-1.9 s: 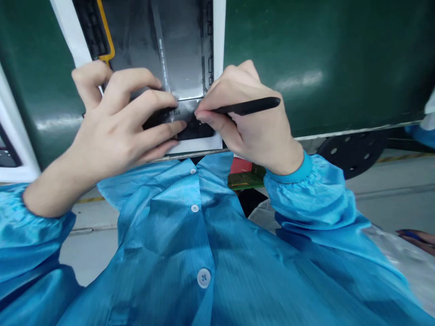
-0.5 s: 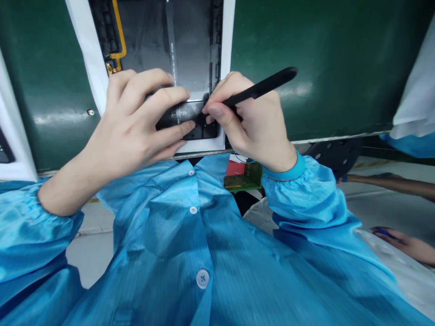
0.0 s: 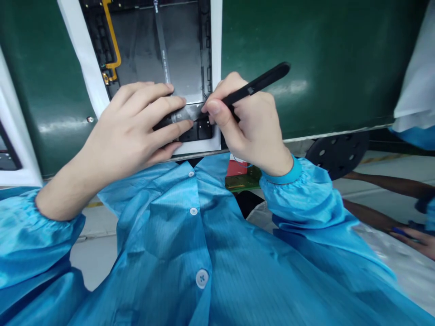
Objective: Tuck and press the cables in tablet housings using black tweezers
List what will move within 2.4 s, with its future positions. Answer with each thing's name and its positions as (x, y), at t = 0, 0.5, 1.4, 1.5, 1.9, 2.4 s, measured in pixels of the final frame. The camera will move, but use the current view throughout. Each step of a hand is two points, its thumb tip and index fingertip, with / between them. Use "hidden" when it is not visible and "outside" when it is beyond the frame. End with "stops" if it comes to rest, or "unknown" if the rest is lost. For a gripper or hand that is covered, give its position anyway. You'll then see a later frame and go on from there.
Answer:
black tweezers: (247, 90) (255, 85) (241, 101) (242, 97) (255, 86) (253, 100)
left hand: (178, 145)/(193, 126) (179, 146)/(192, 120) (177, 147)/(193, 120) (178, 148)/(192, 119) (181, 138)/(186, 118) (186, 134)/(186, 120)
right hand: (210, 103)/(207, 119) (214, 99)/(212, 114) (204, 111)/(205, 119) (203, 113)/(203, 119) (217, 99)/(210, 115) (220, 106)/(210, 119)

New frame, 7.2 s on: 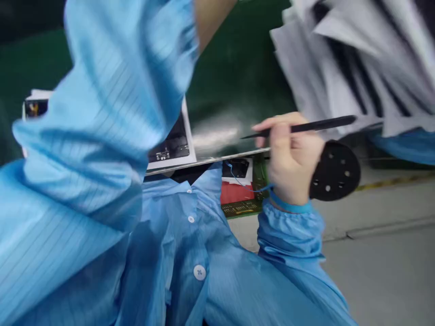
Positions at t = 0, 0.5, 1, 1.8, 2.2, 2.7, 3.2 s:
black tweezers: (302, 128) (188, 133) (185, 137) (206, 131) (210, 129) (188, 138) (123, 148)
black tablet housing on white sheet: (170, 140) (170, 140) (170, 140) (170, 140) (170, 140) (133, 125) (41, 153)
right hand: (279, 119)/(250, 133) (173, 139)/(176, 148) (169, 144)/(173, 151) (192, 133)/(191, 142) (207, 124)/(194, 135) (183, 127)/(188, 135) (110, 144)/(125, 159)

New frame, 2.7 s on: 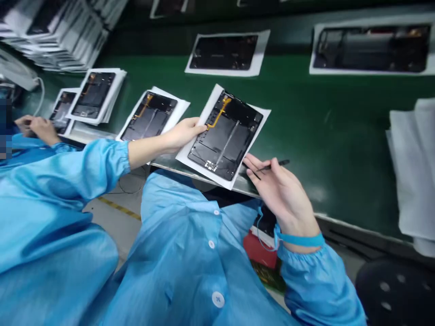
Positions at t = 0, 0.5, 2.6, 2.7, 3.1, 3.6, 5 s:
black tweezers: (266, 167) (206, 148) (296, 162) (298, 160) (327, 137) (313, 134) (260, 173)
black tablet housing on white sheet: (225, 135) (145, 127) (148, 124) stops
black tablet housing on white sheet: hidden hidden outside outside (238, 139) (233, 148) (235, 139)
left hand: (205, 127)/(209, 130) (129, 105)/(125, 110) unknown
right hand: (271, 156)/(265, 164) (202, 141)/(198, 156) (322, 151)/(308, 161) (331, 151)/(318, 162) (322, 122)/(314, 140) (315, 122)/(287, 136) (244, 170)/(237, 175)

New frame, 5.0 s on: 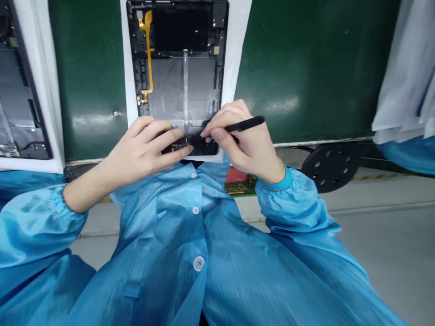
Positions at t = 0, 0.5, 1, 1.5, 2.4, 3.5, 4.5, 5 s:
black tweezers: (235, 127) (226, 133) (228, 135) (226, 134) stops
left hand: (176, 154)/(189, 148) (177, 153)/(190, 150) (182, 153)/(187, 146) (183, 155)/(184, 145) (183, 153)/(181, 142) (183, 151)/(186, 145) stops
right hand: (211, 132)/(202, 138) (205, 137)/(199, 145) (205, 140)/(199, 146) (205, 138)/(198, 145) (205, 138)/(197, 145) (202, 141)/(195, 144) stops

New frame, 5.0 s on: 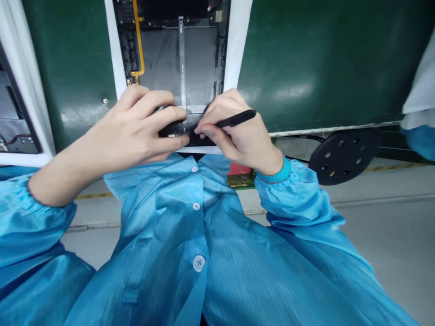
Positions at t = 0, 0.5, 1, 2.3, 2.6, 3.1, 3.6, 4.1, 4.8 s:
black tweezers: (226, 122) (225, 116) (248, 97) (248, 111) (244, 113) (247, 109) (255, 116) (249, 113) (249, 114)
left hand: (175, 148)/(183, 136) (173, 148)/(184, 137) (173, 149)/(188, 135) (184, 140)/(195, 131) (189, 137)/(191, 130) (179, 145)/(195, 129) (179, 146)/(194, 129) (180, 144)/(191, 128) (180, 142)/(188, 126)
right hand: (200, 130)/(194, 135) (201, 126)/(197, 128) (220, 114)/(212, 120) (218, 120)/(207, 126) (214, 121)/(206, 127) (221, 117)/(209, 125) (228, 119)/(218, 127) (221, 119)/(208, 127) (220, 118)/(211, 129)

